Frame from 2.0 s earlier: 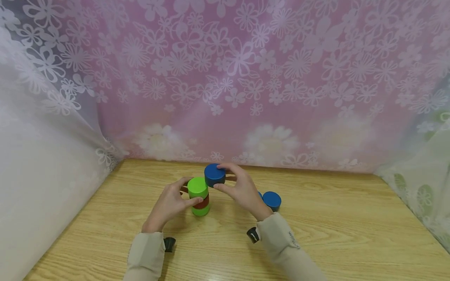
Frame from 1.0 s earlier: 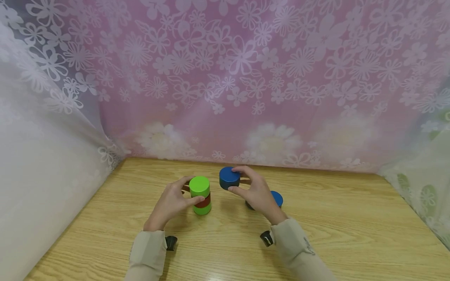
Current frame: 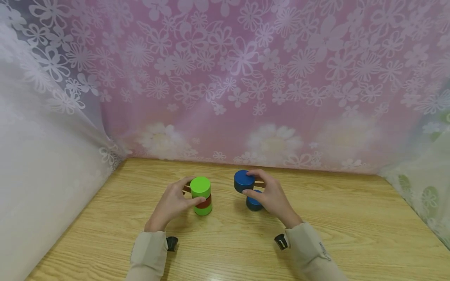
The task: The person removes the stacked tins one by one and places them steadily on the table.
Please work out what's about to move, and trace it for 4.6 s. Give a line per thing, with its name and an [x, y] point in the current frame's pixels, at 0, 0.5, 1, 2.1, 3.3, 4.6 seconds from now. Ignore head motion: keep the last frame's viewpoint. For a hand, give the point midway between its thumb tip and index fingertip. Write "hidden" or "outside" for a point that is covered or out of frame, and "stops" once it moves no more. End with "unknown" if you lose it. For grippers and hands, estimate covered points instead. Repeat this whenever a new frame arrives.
blue round tin: [244, 181] [252, 181] [260, 182] [274, 186] [288, 190] [293, 204]
right hand: [248, 182] [256, 183] [264, 183] [278, 186] [292, 191] [297, 205]

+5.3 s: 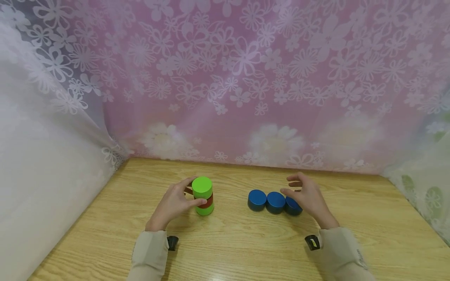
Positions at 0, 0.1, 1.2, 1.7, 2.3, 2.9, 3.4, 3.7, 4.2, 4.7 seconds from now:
left hand: [208, 188] [208, 189] [208, 198] stops
right hand: [288, 184] [285, 183] [250, 178] [237, 183] [227, 185] [217, 185] [212, 185] [210, 186] stops

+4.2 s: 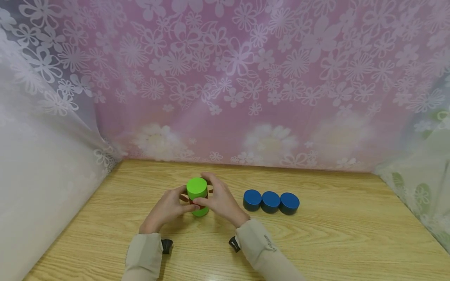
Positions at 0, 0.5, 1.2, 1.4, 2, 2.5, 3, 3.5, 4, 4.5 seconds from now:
green round tin: [198, 188] [199, 188] [205, 188] [208, 188] [216, 187] [223, 186] [231, 187] [238, 187] [245, 186] [252, 186]
right hand: [202, 185] [203, 186] [209, 186] [212, 185] [219, 185] [227, 185] [235, 185] [242, 185] [249, 185] [255, 184]

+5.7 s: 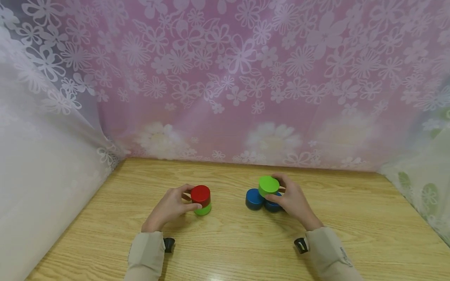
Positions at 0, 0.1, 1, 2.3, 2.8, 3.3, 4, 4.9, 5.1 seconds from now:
green round tin: [269, 187] [270, 188] [282, 187] [301, 190] [305, 191] [310, 193] [314, 198] [311, 206] [311, 206]
right hand: [273, 185] [274, 185] [287, 185] [304, 188] [309, 191] [314, 192] [319, 198] [313, 196] [311, 188]

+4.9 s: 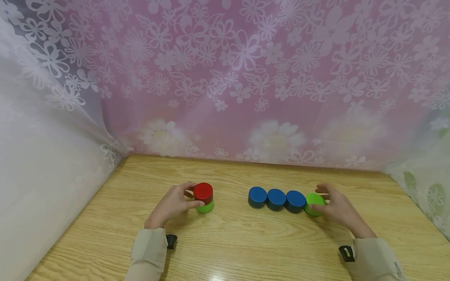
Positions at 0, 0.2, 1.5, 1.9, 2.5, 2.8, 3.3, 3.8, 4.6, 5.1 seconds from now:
left hand: [208, 196] [208, 195] [205, 202] stops
right hand: [316, 195] [315, 187] [273, 179] [266, 180] [251, 183] [244, 184] [233, 187] [226, 188] [217, 189] [213, 190]

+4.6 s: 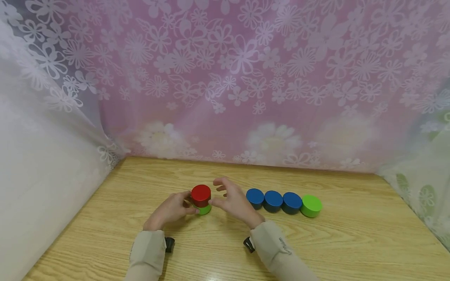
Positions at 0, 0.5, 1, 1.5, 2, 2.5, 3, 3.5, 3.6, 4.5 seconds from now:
red round tin: [201, 195] [201, 195] [201, 195] [202, 195] [210, 192] [219, 190] [227, 190] [234, 189] [236, 189] [245, 190]
right hand: [215, 191] [211, 192] [207, 193] [206, 193] [213, 191] [222, 188] [230, 188] [238, 187] [239, 186] [249, 188]

